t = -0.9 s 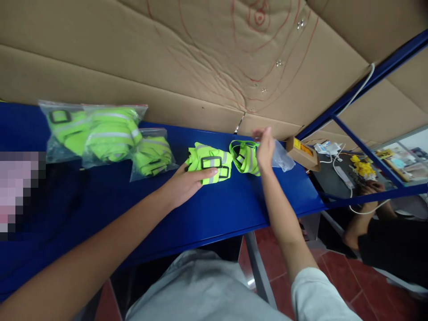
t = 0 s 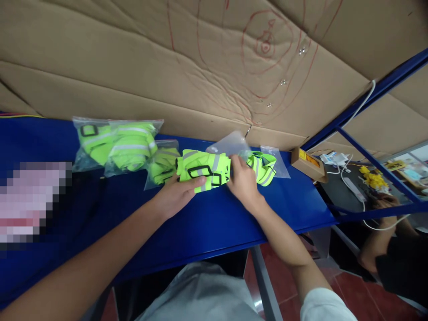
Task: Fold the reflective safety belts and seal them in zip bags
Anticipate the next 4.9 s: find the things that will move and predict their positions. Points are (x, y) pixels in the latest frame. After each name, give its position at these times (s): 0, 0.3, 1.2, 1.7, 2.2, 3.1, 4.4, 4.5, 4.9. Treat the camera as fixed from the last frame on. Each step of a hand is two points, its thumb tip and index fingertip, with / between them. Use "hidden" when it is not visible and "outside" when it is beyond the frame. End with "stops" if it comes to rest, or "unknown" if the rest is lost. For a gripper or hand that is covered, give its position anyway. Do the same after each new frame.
neon green reflective belt: (204, 169) (205, 170) (196, 164) (202, 167) (204, 170) (211, 179) (198, 207) (199, 207) (198, 218)
clear zip bag: (229, 146) (222, 155) (222, 158) (210, 159) (182, 146) hidden (205, 202) (206, 202) (201, 212)
left hand: (210, 176)/(208, 161) (213, 178)/(209, 162) (208, 170)/(200, 159) (210, 176)/(198, 157) (198, 179)/(207, 164) (210, 191)/(211, 163) (234, 197)/(233, 168) (232, 200)/(233, 170) (229, 198)/(231, 187)
right hand: (230, 171)/(229, 164) (227, 167)/(228, 166) (214, 176)/(217, 172) (221, 171)/(223, 171) (206, 184)/(218, 159) (219, 187)/(212, 171) (232, 183)/(227, 175) (224, 189)/(224, 181) (219, 190)/(219, 192)

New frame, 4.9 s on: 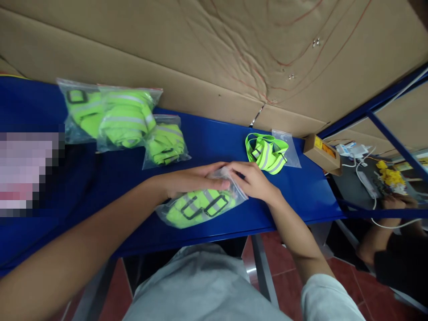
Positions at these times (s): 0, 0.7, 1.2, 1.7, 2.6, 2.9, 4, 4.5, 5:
neon green reflective belt: (199, 204) (196, 203) (192, 184) (195, 182) (188, 179) (189, 180) (197, 190) (199, 196) (199, 197)
clear zip bag: (202, 200) (200, 198) (195, 178) (198, 175) (192, 172) (192, 173) (199, 184) (200, 190) (200, 192)
left hand: (234, 187)/(237, 174) (232, 187)/(233, 177) (216, 157)/(219, 149) (203, 141)/(208, 145) (189, 132)/(199, 139) (206, 147)/(201, 136) (216, 162)/(213, 145) (220, 168)/(217, 151) (213, 161)/(214, 164)
right hand: (224, 177)/(223, 178) (229, 169)/(227, 168) (232, 161)/(225, 161) (230, 162)/(228, 161) (226, 160)/(229, 165) (225, 161)/(229, 165) (221, 167)/(226, 170) (218, 170)/(222, 172) (217, 168)/(219, 169)

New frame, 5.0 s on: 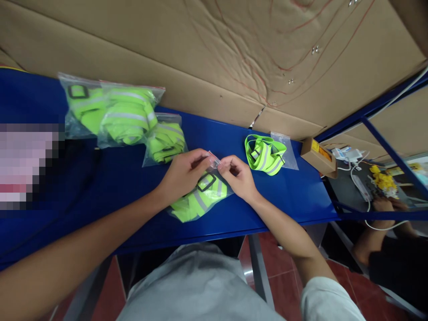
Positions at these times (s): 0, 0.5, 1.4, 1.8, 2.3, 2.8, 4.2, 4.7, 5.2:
neon green reflective belt: (199, 195) (200, 197) (222, 159) (198, 120) stops
clear zip bag: (200, 191) (201, 193) (224, 152) (195, 116) stops
neon green reflective belt: (265, 154) (265, 154) (265, 154) (265, 154) (265, 154) (225, 171) (224, 181) (232, 183) (237, 180)
left hand: (214, 160)/(215, 164) (216, 162)/(217, 168) (215, 163)/(206, 138) (215, 168)/(223, 148) (215, 174)/(220, 172) (220, 186)/(227, 156) (222, 184)/(231, 169) (223, 182)/(226, 165) (221, 179)/(222, 162)
right hand: (218, 167)/(220, 169) (217, 170)/(219, 172) (264, 145)/(258, 145) (249, 148)/(244, 148) (291, 147)/(291, 149) (228, 160)/(220, 153) (235, 230)/(230, 210) (247, 179)/(256, 168) (305, 185)/(312, 181)

